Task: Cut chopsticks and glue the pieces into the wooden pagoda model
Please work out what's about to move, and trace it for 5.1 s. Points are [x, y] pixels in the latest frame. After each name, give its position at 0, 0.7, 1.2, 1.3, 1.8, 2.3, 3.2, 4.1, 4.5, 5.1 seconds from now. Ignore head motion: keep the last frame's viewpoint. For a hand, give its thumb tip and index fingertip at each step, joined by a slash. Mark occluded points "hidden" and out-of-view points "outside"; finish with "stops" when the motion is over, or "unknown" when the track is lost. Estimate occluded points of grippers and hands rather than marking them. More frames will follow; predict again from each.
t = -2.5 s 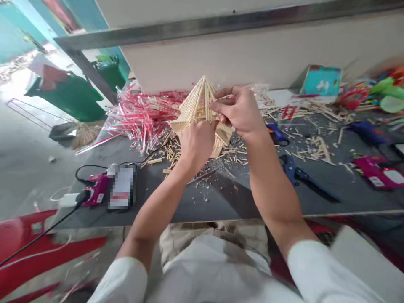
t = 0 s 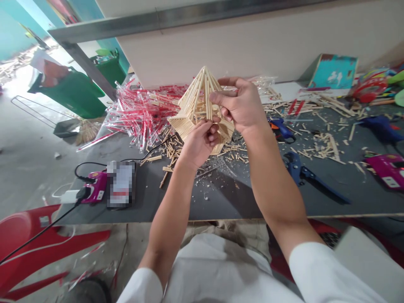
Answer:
wooden chopstick piece: [210, 106] [211, 107] [211, 106] [211, 106] [211, 106] [211, 107] [221, 121] [214, 158] [211, 158] [209, 158]
left hand: [214, 121]/[218, 122] [214, 122]/[219, 123] [214, 122]/[219, 122] [214, 122]/[219, 122] [213, 121]/[218, 122] [213, 122]/[216, 122] [217, 136]/[220, 141] [210, 160]/[212, 165] stops
right hand: [207, 88]/[217, 84] [205, 92]/[218, 84] [206, 93]/[219, 84] [206, 93]/[218, 85] [205, 91]/[219, 85] [203, 91]/[220, 84] [236, 82]/[241, 88] [211, 158]/[214, 162] stops

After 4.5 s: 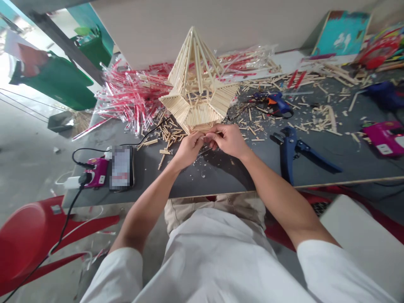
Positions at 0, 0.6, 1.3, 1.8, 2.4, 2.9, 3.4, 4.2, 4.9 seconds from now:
wooden chopstick piece: [206, 136] [204, 137] [204, 135] [204, 135] [194, 130] [211, 129] [205, 128] [206, 131] [208, 134]
left hand: [204, 137]/[209, 143] [203, 138]/[207, 144] [201, 137]/[205, 141] [198, 135]/[203, 133] [195, 131]/[199, 131] [202, 137]/[206, 133] [191, 134]/[198, 129] [197, 134]/[202, 131] [193, 138]/[202, 134]
right hand: [204, 135]/[206, 138] [204, 135]/[206, 139] [205, 134]/[205, 137] [209, 133]/[206, 135] [207, 138]/[206, 137] [212, 129]/[213, 128] [217, 126]/[218, 126] [210, 132]/[209, 133] [209, 135]/[209, 134]

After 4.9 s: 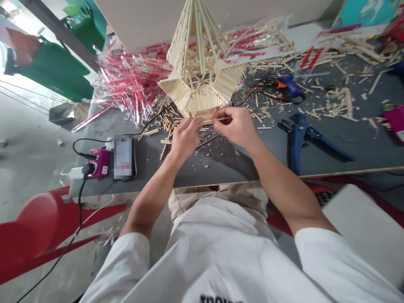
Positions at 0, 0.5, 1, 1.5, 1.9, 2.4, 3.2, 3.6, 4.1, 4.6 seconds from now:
wooden chopstick piece: [211, 121] [212, 123] [206, 121] [208, 121] [209, 119] [208, 123] [208, 123] [208, 124] [209, 125] [202, 118]
blue cutting pliers: [303, 134] [303, 134] [300, 130] [298, 138] [231, 144] [220, 139] [218, 137] [218, 136] [220, 136] [238, 142]
left hand: [196, 126]/[205, 122] [195, 132]/[205, 126] [195, 128]/[206, 124] [194, 129]/[206, 124] [191, 131]/[205, 118] [194, 133]/[208, 126] [192, 133]/[206, 127] [195, 133]/[209, 124] [196, 135]/[209, 128] [197, 126]/[201, 122]
right hand: [213, 122]/[212, 122] [212, 128]/[210, 127] [276, 136]/[300, 118] [298, 145]/[311, 145] [237, 151]/[235, 158] [225, 147]/[218, 146] [219, 152]/[216, 145] [219, 149]/[223, 160] [222, 149]/[226, 159] [241, 154]/[252, 160]

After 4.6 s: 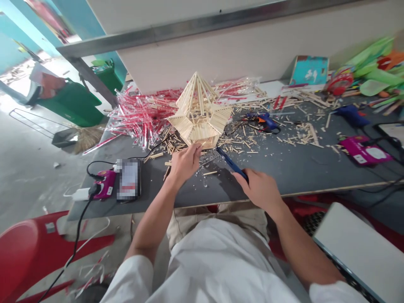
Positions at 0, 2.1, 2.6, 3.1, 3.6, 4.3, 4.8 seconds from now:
wooden chopstick piece: [202, 145] [199, 108] [183, 102] [181, 102] [182, 101] [189, 107] [187, 107]
blue hot glue gun with orange trigger: [265, 121] [265, 121] [261, 120] [257, 100] [250, 61] [233, 75] [231, 74]
left hand: [198, 151]/[201, 148] [207, 126]/[203, 96] [192, 119]/[183, 89] [191, 119]/[182, 90] [194, 117]/[182, 89] [198, 123]/[193, 97] [195, 121]/[192, 96]
right hand: [236, 174]/[245, 179] [232, 108]/[233, 100] [258, 123]/[268, 121] unknown

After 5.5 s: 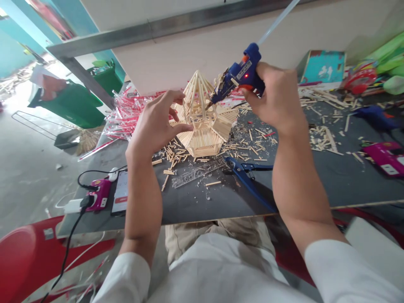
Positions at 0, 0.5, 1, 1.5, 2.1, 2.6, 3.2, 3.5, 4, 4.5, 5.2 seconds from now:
wooden chopstick piece: [184, 110] [186, 111] [186, 107] [180, 106] [174, 98] [185, 102] [200, 108] [209, 113] [210, 105] [203, 111] [202, 105]
blue hot glue gun with orange trigger: [240, 75] [242, 74] [245, 68] [246, 64] [269, 73] [277, 130] [282, 133] stops
left hand: [194, 129]/[191, 98] [197, 128]/[190, 99] [197, 122]/[187, 92] [191, 122]/[184, 90] [180, 116]/[177, 79] [165, 118]/[145, 106] [201, 126]/[206, 91] [208, 128]/[216, 88] [212, 117]/[212, 100] [204, 115]/[204, 95] [197, 114]/[200, 114]
right hand: [243, 94]/[240, 81] [244, 93]/[244, 86] [246, 89]/[243, 72] [246, 86]/[246, 71] [263, 96]/[273, 87] [271, 122]/[279, 123] [203, 102]/[207, 95] [202, 96]/[213, 97] [210, 98]/[209, 93] [203, 131]/[196, 97] [203, 124]/[201, 91]

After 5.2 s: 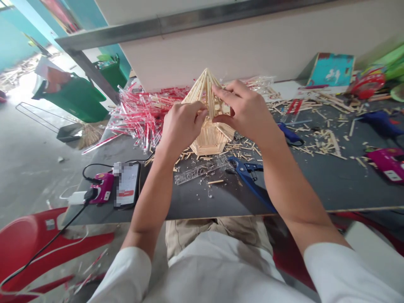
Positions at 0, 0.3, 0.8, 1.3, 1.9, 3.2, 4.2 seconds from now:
left hand: [204, 112]/[207, 112] [205, 113]/[208, 114] [205, 113]/[208, 113] [205, 115]/[210, 114] [213, 122]/[210, 110] [215, 120]/[214, 105] [215, 119]/[211, 97]
right hand: [210, 122]/[210, 89] [211, 124]/[209, 88] [212, 121]/[209, 92] [214, 119]/[208, 94] [212, 98]/[218, 90] [212, 91]/[227, 94] [212, 90]/[226, 94]

